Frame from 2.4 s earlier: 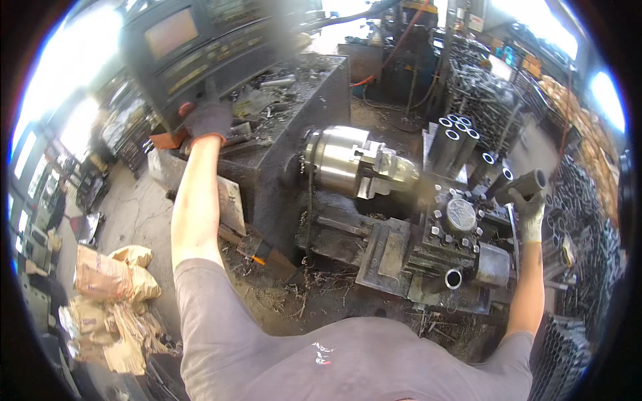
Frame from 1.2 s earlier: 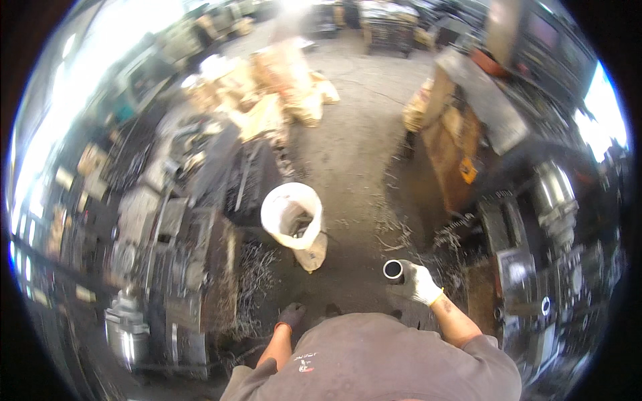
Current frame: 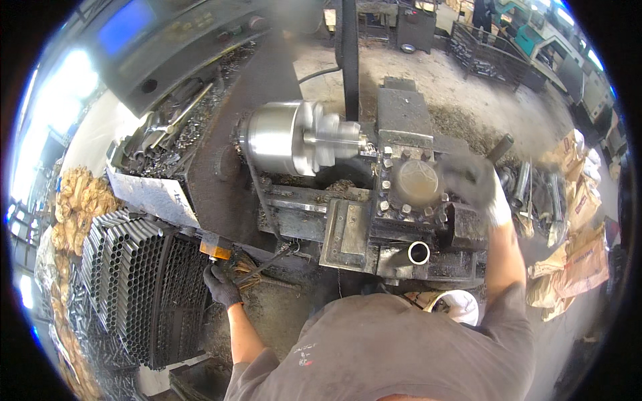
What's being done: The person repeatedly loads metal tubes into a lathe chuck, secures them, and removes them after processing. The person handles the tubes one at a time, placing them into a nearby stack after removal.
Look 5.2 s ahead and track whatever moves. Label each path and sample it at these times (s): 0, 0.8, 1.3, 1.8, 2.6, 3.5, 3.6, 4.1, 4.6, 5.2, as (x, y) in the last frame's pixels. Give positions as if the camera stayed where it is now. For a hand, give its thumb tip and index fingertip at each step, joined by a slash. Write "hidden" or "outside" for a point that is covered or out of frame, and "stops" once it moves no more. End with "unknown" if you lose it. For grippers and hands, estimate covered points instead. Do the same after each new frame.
short steel tube: (409, 256) (409, 256) (409, 256) (409, 256) (409, 256) (409, 256) (409, 256) (409, 256) (399, 247) (384, 148)
short steel tube: (363, 141) (363, 141) (363, 141) (363, 141) (363, 141) (383, 153) (403, 171) (499, 280) hidden hidden
left hand: (214, 266)/(210, 265) (340, 281)/(331, 282) (332, 270)/(320, 266) (327, 266)/(319, 258) (311, 250)/(304, 240) (369, 143)/(366, 127) (364, 143)/(364, 124) (316, 228)/(309, 217) (366, 66)/(348, 62) (223, 261)/(230, 255)
right hand: (446, 184)/(441, 170) (378, 139)/(377, 136) (398, 143)/(392, 144) (438, 93)/(436, 87) (459, 109)/(461, 114) (383, 148)/(386, 152) (382, 151)/(384, 151) (490, 293)/(489, 294) (387, 253)/(385, 231) (410, 159)/(413, 155)

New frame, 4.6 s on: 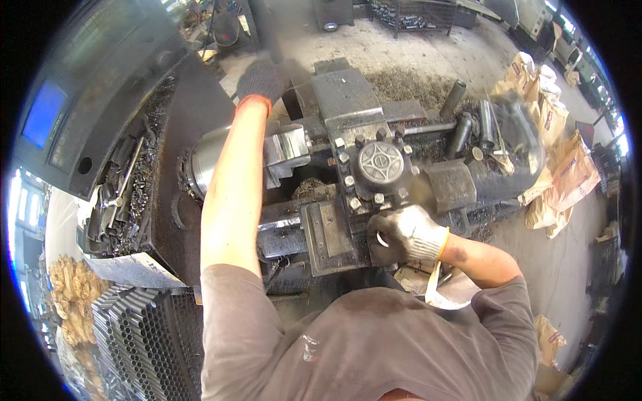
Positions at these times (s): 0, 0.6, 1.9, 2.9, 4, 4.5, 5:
short steel tube: (384, 238) (335, 138) (311, 138) hidden hidden hidden hidden
left hand: (289, 62)/(269, 64) (223, 304)/(227, 295) (159, 99)/(137, 80) outside (430, 399)/(435, 392) (489, 396)/(488, 393) (429, 364)/(430, 360)
right hand: (375, 246)/(365, 226) (366, 139)/(367, 133) (456, 271)/(460, 273) (309, 312)/(311, 310) outside outside outside

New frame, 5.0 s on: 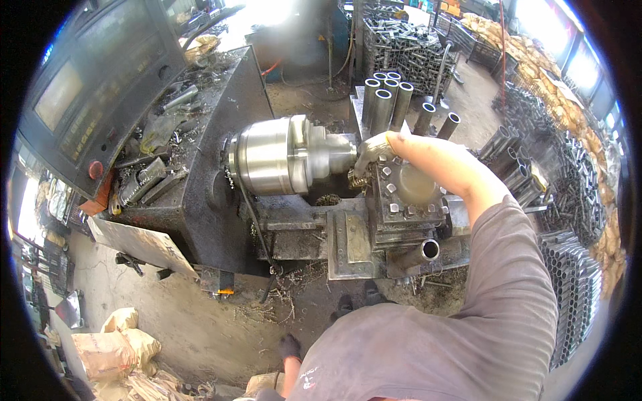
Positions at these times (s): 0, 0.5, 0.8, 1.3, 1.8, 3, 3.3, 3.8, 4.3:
short steel tube: (353, 151) (353, 151) (353, 151) (352, 152) (367, 157) (396, 162) (405, 144) hidden hidden
short steel tube: (419, 253) (419, 253) (419, 253) (419, 253) (419, 253) (419, 253) (418, 258) (402, 158) (371, 157)
tangle of metal shavings: (358, 176) (345, 69) hidden hidden hidden hidden hidden hidden hidden
left hand: (292, 335)/(289, 336) (293, 339)/(286, 334) (300, 308)/(297, 306) (301, 326)/(298, 324) (301, 301)/(298, 303) (357, 166)/(351, 147) (411, 275)/(403, 242) (364, 213)/(349, 193) (225, 296)/(237, 295)
right hand: (371, 169)/(360, 165) (371, 93)/(365, 80) (371, 164)/(368, 155) (356, 167)/(357, 164) (382, 164)/(374, 158) (418, 173)/(416, 163) (440, 145)/(436, 127) (421, 144)/(419, 135) (392, 169)/(388, 163)

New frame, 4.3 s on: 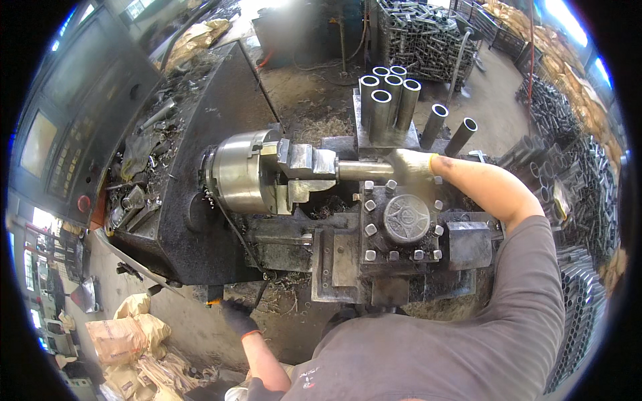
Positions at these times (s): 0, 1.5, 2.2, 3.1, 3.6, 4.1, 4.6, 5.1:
short steel tube: hidden (510, 255) (358, 363) outside stops
short steel tube: (365, 170) (346, 183) hidden hidden hidden hidden hidden hidden
left hand: (220, 299)/(232, 298) (139, 200)/(115, 185) (327, 390)/(326, 389) outside outside outside/(407, 396) outside/(400, 398) outside/(396, 399)
right hand: (392, 181)/(389, 172) (504, 251)/(509, 235) (364, 364)/(351, 350) outside outside outside outside unknown

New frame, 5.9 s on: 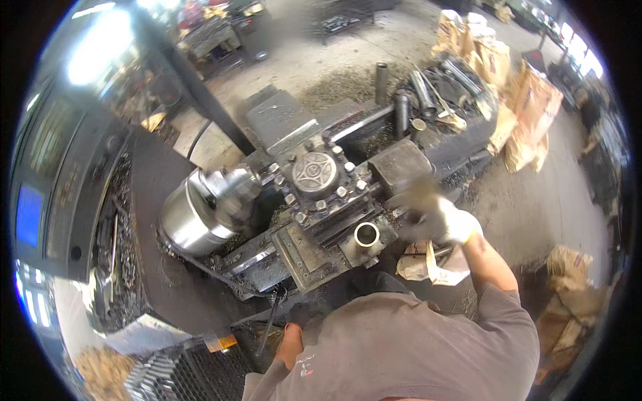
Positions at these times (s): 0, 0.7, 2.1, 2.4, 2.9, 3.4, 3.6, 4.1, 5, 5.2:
short steel tube: (361, 240) (262, 134) (254, 174) (254, 174) (254, 174) hidden hidden hidden hidden hidden
left hand: (309, 310)/(307, 310) (316, 339)/(316, 340) (230, 354)/(226, 355) (154, 242)/(126, 233) (141, 189)/(112, 176) (353, 400)/(355, 400) outside (379, 384)/(379, 382) outside outside
right hand: (411, 236)/(401, 207) (300, 133)/(292, 120) (327, 105)/(320, 78) (461, 147)/(462, 142) (452, 257)/(452, 257) (367, 278)/(367, 274) (330, 316)/(331, 312) outside/(210, 400) outside/(141, 400) (156, 400)/(154, 399)

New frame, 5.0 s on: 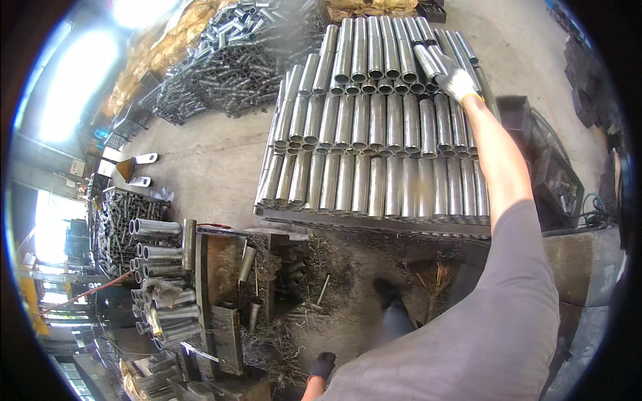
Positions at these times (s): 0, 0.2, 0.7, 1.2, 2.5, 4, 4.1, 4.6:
short steel tube: hidden hidden hidden outside outside (189, 391) (189, 393) hidden
short steel tube: (425, 62) (444, 109) (287, 381) outside outside outside outside outside
short steel tube: (439, 60) (455, 106) (318, 368) outside outside stops
left hand: (333, 354)/(332, 352) (337, 343)/(335, 341) (315, 376)/(294, 368) outside outside outside outside outside
right hand: (439, 72)/(441, 53) (471, 126)/(464, 111) (323, 360)/(310, 361) outside outside (185, 384)/(179, 381) (181, 387)/(176, 384) outside

